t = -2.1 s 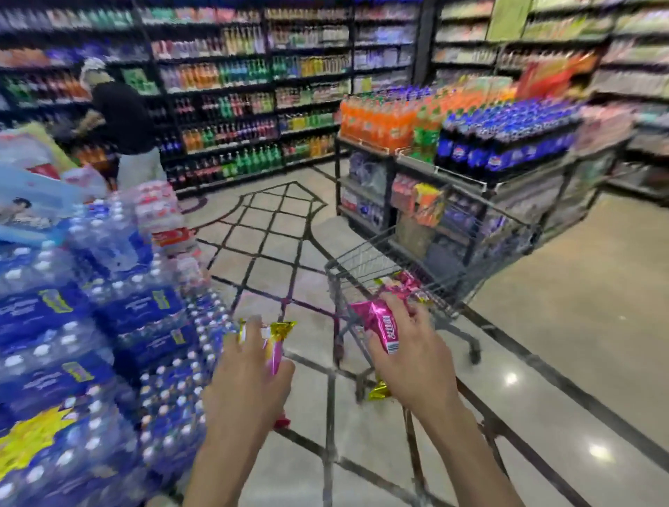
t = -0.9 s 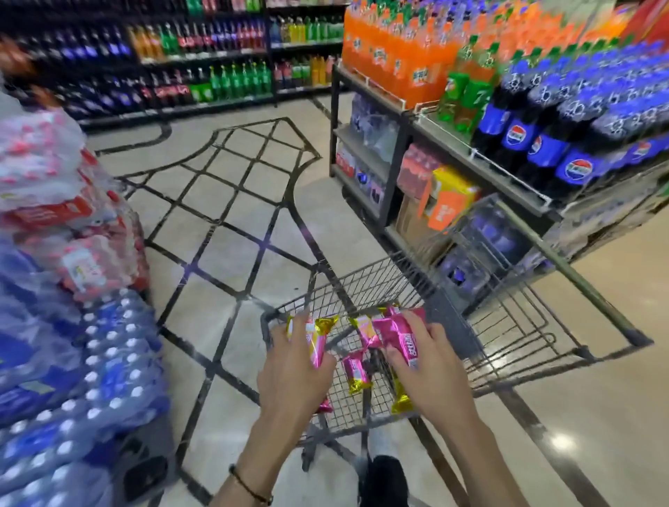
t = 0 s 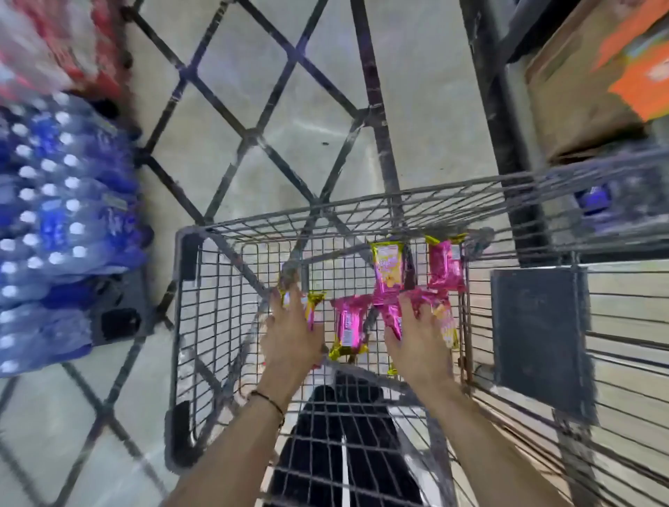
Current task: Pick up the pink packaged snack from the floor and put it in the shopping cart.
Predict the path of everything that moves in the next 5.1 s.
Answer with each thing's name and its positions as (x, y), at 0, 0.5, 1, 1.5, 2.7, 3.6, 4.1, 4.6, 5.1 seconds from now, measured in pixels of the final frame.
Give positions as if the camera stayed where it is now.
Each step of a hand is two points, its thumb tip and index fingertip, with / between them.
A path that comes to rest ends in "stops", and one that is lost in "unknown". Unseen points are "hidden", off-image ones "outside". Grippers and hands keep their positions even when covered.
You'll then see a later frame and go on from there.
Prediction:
left hand: (318, 323)/(296, 290) (325, 326)/(306, 296) (315, 335)/(307, 302) (227, 396)/(216, 343) unknown
right hand: (389, 326)/(404, 293) (384, 325)/(399, 299) (396, 329)/(410, 304) (415, 400)/(440, 329) unknown

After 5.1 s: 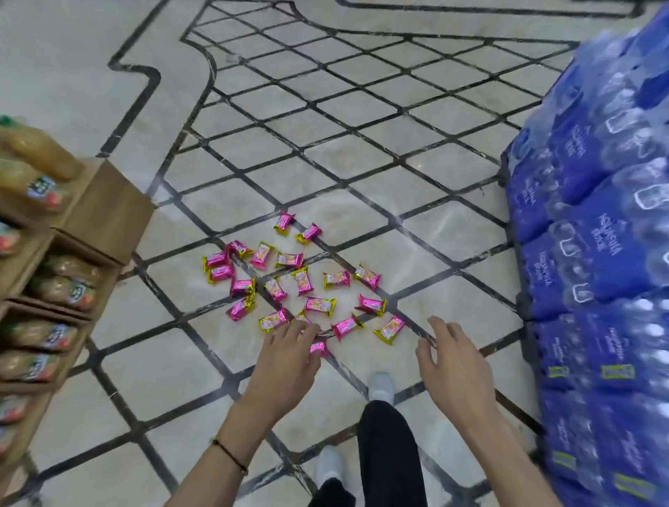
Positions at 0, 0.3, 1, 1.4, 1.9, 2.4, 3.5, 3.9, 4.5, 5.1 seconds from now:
pink and gold snack packet: (318, 348) (318, 348) (318, 348) (320, 348) (329, 331) (333, 242) (448, 82) (616, 193) hidden hidden
pink and gold snack packet: (390, 329) (390, 329) (390, 329) (392, 323) (380, 320) (388, 245) (571, 127) outside hidden hidden
left hand: (316, 355)/(318, 333) (327, 329)/(329, 310) (326, 359)/(332, 332) (317, 359)/(327, 340) (333, 338)/(328, 322) (343, 249)/(334, 230) (457, 97)/(454, 54) (618, 221)/(644, 159) unknown
right hand: (425, 345)/(430, 328) (406, 300)/(409, 290) (380, 323)/(395, 315) (384, 330)/(394, 312) (373, 326)/(378, 308) (377, 256)/(387, 223) (541, 144)/(603, 84) outside unknown

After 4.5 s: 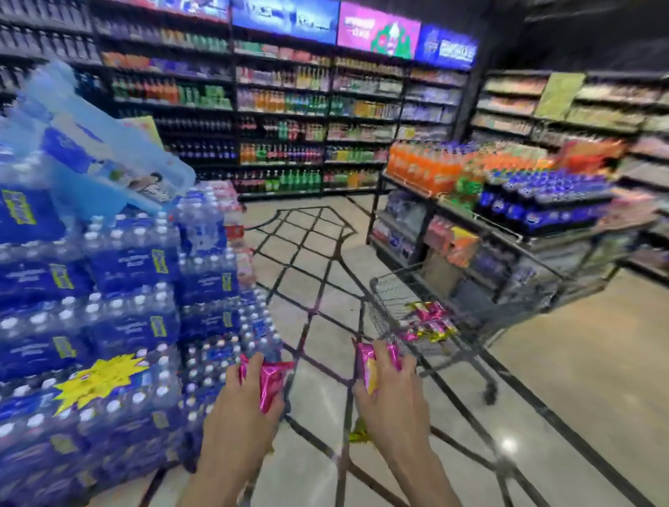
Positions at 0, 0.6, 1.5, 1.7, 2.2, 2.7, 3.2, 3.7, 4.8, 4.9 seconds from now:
pink and gold snack packet: (268, 384) (447, 327) (444, 254) (447, 247) (426, 254) (407, 281) (395, 306) (397, 302) (427, 262) (427, 262)
pink and gold snack packet: (372, 369) (517, 346) (469, 262) (466, 256) (446, 261) (427, 281) (410, 303) (410, 301) hidden hidden
left hand: (282, 388)/(258, 352) (448, 337)/(437, 314) (444, 262)/(435, 251) (446, 254)/(435, 245) (428, 260)/(416, 254) (411, 285)/(400, 281) (399, 310)/(387, 306) (400, 306)/(388, 301) (417, 236)/(406, 237) (417, 237)/(407, 236)
right hand: (358, 373)/(379, 334) (509, 347)/(524, 324) (465, 264)/(469, 251) (464, 259)/(465, 246) (446, 263)/(443, 252) (425, 284)/(423, 276) (408, 306)/(407, 300) (411, 303)/(409, 297) (436, 239)/(431, 234) (437, 235)/(431, 231)

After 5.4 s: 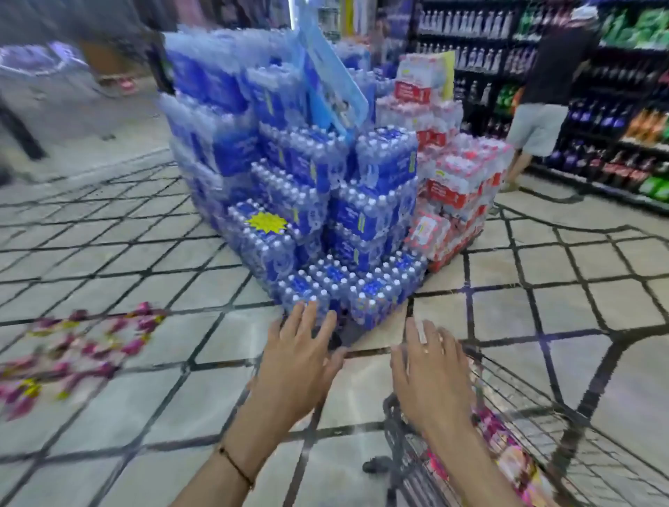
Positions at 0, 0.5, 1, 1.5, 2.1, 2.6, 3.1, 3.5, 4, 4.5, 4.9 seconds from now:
pink and gold snack packet: hidden (65, 386) (65, 386) (65, 386) (65, 386) (65, 386) (65, 386) (65, 386) (65, 386) (68, 379) (35, 334)
pink and gold snack packet: hidden (132, 345) (132, 345) (132, 345) (132, 345) (132, 345) (132, 345) (132, 345) (132, 345) (120, 347) (73, 320)
left hand: (340, 350)/(326, 321) (50, 406)/(37, 381) outside outside outside outside outside (27, 344)/(29, 334) (72, 386)/(71, 369) (70, 382)/(68, 372) (40, 335)/(31, 327)
right hand: (399, 350)/(413, 332) (112, 376)/(137, 348) outside outside outside outside (17, 270)/(19, 264) (75, 317)/(74, 314) (134, 345)/(127, 344) (127, 348)/(124, 343) (73, 326)/(79, 318)

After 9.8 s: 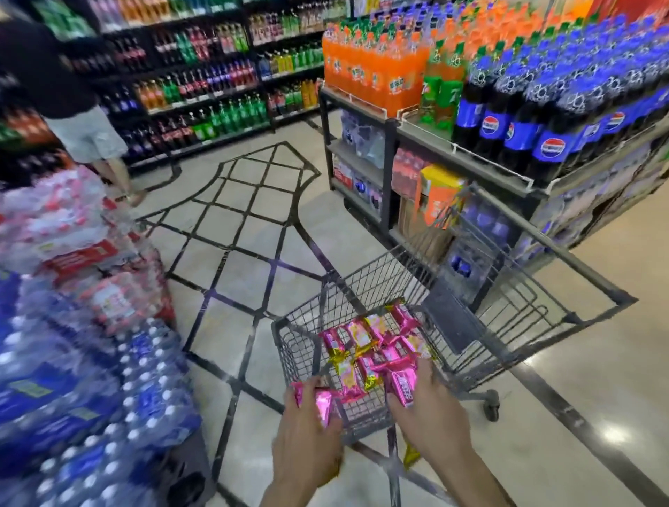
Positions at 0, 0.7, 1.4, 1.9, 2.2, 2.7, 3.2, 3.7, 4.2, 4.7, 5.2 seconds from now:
pink and gold snack packet: (318, 404) (324, 359) (327, 395) (325, 385) (329, 386) (329, 386) hidden hidden hidden hidden hidden
pink and gold snack packet: (403, 385) (374, 326) (376, 352) (375, 339) (365, 328) hidden hidden hidden hidden hidden hidden
left hand: (337, 406)/(316, 374) (336, 336)/(312, 325) (339, 376)/(322, 363) (330, 362)/(314, 357) (326, 350)/(313, 339) (304, 352)/(296, 338) (272, 425)/(248, 407) outside unknown
right hand: (388, 389)/(421, 355) (365, 330)/(385, 311) (368, 354)/(383, 340) (366, 340)/(383, 328) (361, 329)/(368, 318) (339, 325)/(340, 313) (291, 376)/(281, 357) outside unknown

